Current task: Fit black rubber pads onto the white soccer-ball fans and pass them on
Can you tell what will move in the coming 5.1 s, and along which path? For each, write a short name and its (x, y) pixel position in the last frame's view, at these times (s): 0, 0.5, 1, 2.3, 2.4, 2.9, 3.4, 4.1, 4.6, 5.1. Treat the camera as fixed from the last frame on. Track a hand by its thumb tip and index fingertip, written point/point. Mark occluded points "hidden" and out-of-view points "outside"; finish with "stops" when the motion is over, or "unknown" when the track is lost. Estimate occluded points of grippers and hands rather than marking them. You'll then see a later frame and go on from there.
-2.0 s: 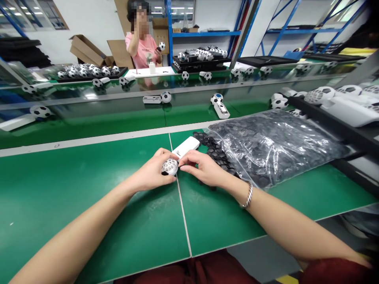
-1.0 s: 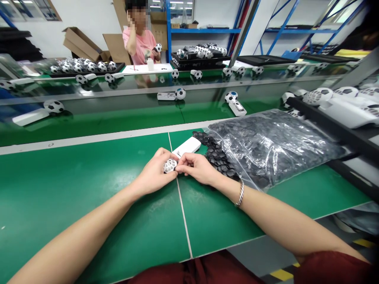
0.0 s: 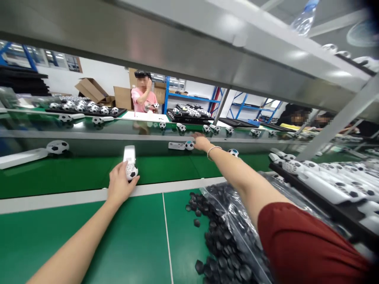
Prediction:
white soccer-ball fan: (130, 164) (139, 168) (206, 192) stops
white soccer-ball fan: (182, 145) (188, 148) hidden (163, 258) (165, 265) (170, 279) (168, 283) (167, 272) outside (172, 283)
black rubber pad: hidden hidden hidden hidden hidden (182, 256) (169, 277) (163, 268) (163, 283) (162, 279)
black rubber pad: hidden hidden hidden hidden hidden hidden hidden (200, 267) (190, 264) outside
left hand: (137, 173)/(128, 161) (145, 180)/(133, 164) (161, 213)/(152, 178) (155, 267)/(147, 229) (154, 274)/(150, 232) (169, 278)/(170, 224) outside/(172, 231) (157, 269)/(168, 229) (152, 272)/(179, 238) outside/(175, 235)
right hand: (190, 143)/(191, 137) (192, 148)/(196, 148) (206, 200)/(193, 184) (197, 225)/(193, 227) (198, 221)/(191, 221) (185, 259)/(184, 260) (172, 281)/(178, 264) (203, 266)/(204, 264) (195, 268)/(190, 264) outside

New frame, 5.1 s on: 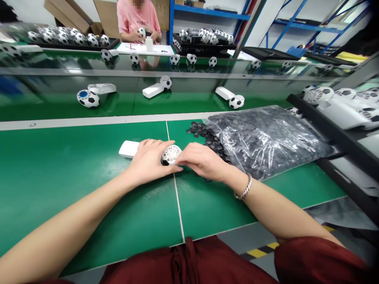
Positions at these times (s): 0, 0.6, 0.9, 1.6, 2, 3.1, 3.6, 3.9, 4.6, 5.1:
white soccer-ball fan: (168, 155) (169, 156) (170, 157) (165, 154) (160, 152) (163, 150) (163, 150) (165, 149) (169, 148) (170, 147)
black rubber pad: (176, 164) (177, 163) (177, 165) (167, 163) (160, 163) hidden hidden hidden hidden hidden
black rubber pad: hidden hidden hidden (183, 144) (179, 150) (171, 147) hidden hidden hidden hidden
black rubber pad: hidden hidden hidden hidden hidden hidden hidden (185, 143) (178, 147) (178, 149)
left hand: (180, 168)/(175, 144) (178, 164)/(176, 148) (179, 170)/(177, 148) (170, 168)/(176, 148) (164, 167)/(173, 148) (170, 163)/(174, 148) (175, 168)/(170, 146) (169, 168)/(172, 147) (164, 164)/(174, 143) (168, 164)/(173, 144)
right hand: (180, 164)/(176, 166) (177, 162)/(172, 146) (185, 132)/(185, 130) (184, 145)/(181, 144) (183, 149)/(180, 152) (171, 147)/(174, 147) (183, 145)/(180, 144) (185, 147)/(183, 144) (180, 149)/(175, 147) (180, 152)/(179, 151)

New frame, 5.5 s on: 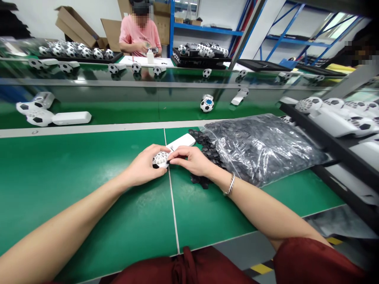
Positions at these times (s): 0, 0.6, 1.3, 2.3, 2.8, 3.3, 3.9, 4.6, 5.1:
white soccer-ball fan: (168, 155) (162, 153) (166, 156) (175, 148) (174, 91) (186, 96) stops
white soccer-ball fan: (36, 103) (36, 103) (36, 103) (36, 103) (36, 103) (123, 84) (136, 154) (165, 161) (169, 160)
black rubber pad: hidden hidden hidden hidden hidden hidden hidden (180, 148) (174, 162)
left hand: (165, 168)/(170, 152) (168, 166)/(171, 154) (168, 168)/(171, 155) (169, 164)/(169, 154) (167, 105)/(163, 98) (126, 106)/(126, 104) (132, 172)/(147, 148) (164, 177)/(165, 147) (170, 170)/(171, 146)
right hand: (171, 162)/(169, 162) (168, 162)/(172, 162) (169, 163)/(173, 162) (166, 162)/(171, 157) (200, 145)/(198, 145) (204, 145)/(197, 145) (190, 144)/(186, 144) (181, 148)/(182, 148) (175, 161)/(176, 160)

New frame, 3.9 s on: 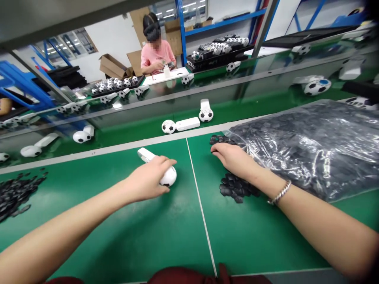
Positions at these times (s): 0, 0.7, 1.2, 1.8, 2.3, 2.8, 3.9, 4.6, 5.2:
white soccer-ball fan: (162, 171) (189, 178) (193, 178) (194, 170) (187, 168) (183, 166) (188, 166) (190, 168) (186, 165)
black rubber pad: hidden (204, 158) (199, 174) (195, 177) (192, 175) (182, 173) (179, 174) hidden hidden
black rubber pad: hidden hidden hidden hidden hidden (200, 166) (193, 173) (190, 182) (180, 178)
left hand: (161, 184)/(172, 160) (191, 188)/(188, 157) (196, 182)/(194, 156) (201, 180)/(196, 160) (188, 176)/(191, 156) (176, 171)/(189, 153) (196, 176)/(189, 157) (195, 185)/(196, 161) (189, 180)/(196, 163)
right hand: (215, 152)/(210, 152) (205, 158)/(206, 158) (200, 173)/(202, 172) (197, 179)/(201, 166) (213, 148)/(211, 148) (202, 165)/(200, 166) (193, 173)/(200, 169) (220, 151)/(219, 152) (199, 174)/(196, 176)

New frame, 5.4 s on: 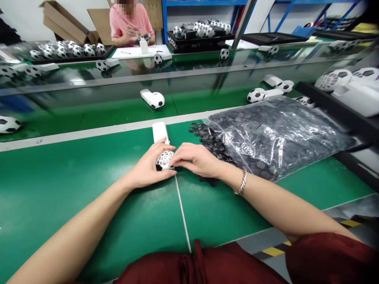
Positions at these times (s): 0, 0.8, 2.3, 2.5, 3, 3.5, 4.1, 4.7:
white soccer-ball fan: (163, 154) (165, 152) (157, 149) (153, 147) (130, 97) (205, 102) stops
white soccer-ball fan: (153, 99) (153, 99) (153, 99) (153, 99) (208, 88) (192, 91) (157, 162) (168, 160)
black rubber pad: hidden (189, 130) (164, 157) (161, 155) hidden hidden hidden hidden
left hand: (174, 171)/(175, 151) (171, 168)/(176, 151) (163, 161)/(165, 151) (161, 154)/(163, 145) (139, 116)/(132, 103) (164, 123)/(157, 98) (154, 173)/(149, 156) (168, 165)/(168, 145)
right hand: (175, 164)/(172, 168) (190, 130)/(190, 129) (162, 159)/(171, 154) (163, 151)/(171, 144) (210, 90)/(220, 77) (203, 102)/(201, 93) (173, 138)/(170, 131) (194, 140)/(191, 142)

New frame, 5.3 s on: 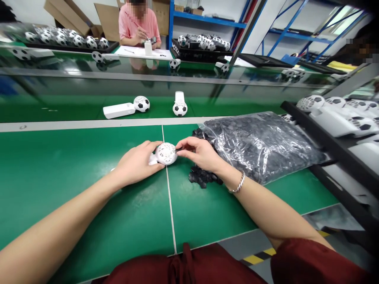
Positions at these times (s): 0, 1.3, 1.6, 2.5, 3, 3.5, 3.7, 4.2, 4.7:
black rubber pad: (177, 151) (164, 162) (164, 162) (156, 161) (153, 161) (153, 161) (154, 161) (154, 164) hidden
black rubber pad: hidden hidden hidden (185, 145) (175, 155) (166, 163) (166, 162) (165, 166) (156, 169)
left hand: (163, 164)/(163, 144) (167, 165)/(164, 143) (167, 165)/(165, 145) (149, 157)/(166, 143) (151, 161)/(166, 144) (169, 168)/(165, 145) (169, 165)/(166, 146) (168, 171)/(169, 149) (165, 173)/(173, 155)
right hand: (177, 153)/(176, 149) (168, 163)/(172, 159) (167, 163)/(173, 152) (185, 147)/(183, 145) (176, 156)/(173, 156) (168, 163)/(172, 163) (168, 164)/(170, 152) (196, 136)/(196, 137) (191, 141)/(187, 141)

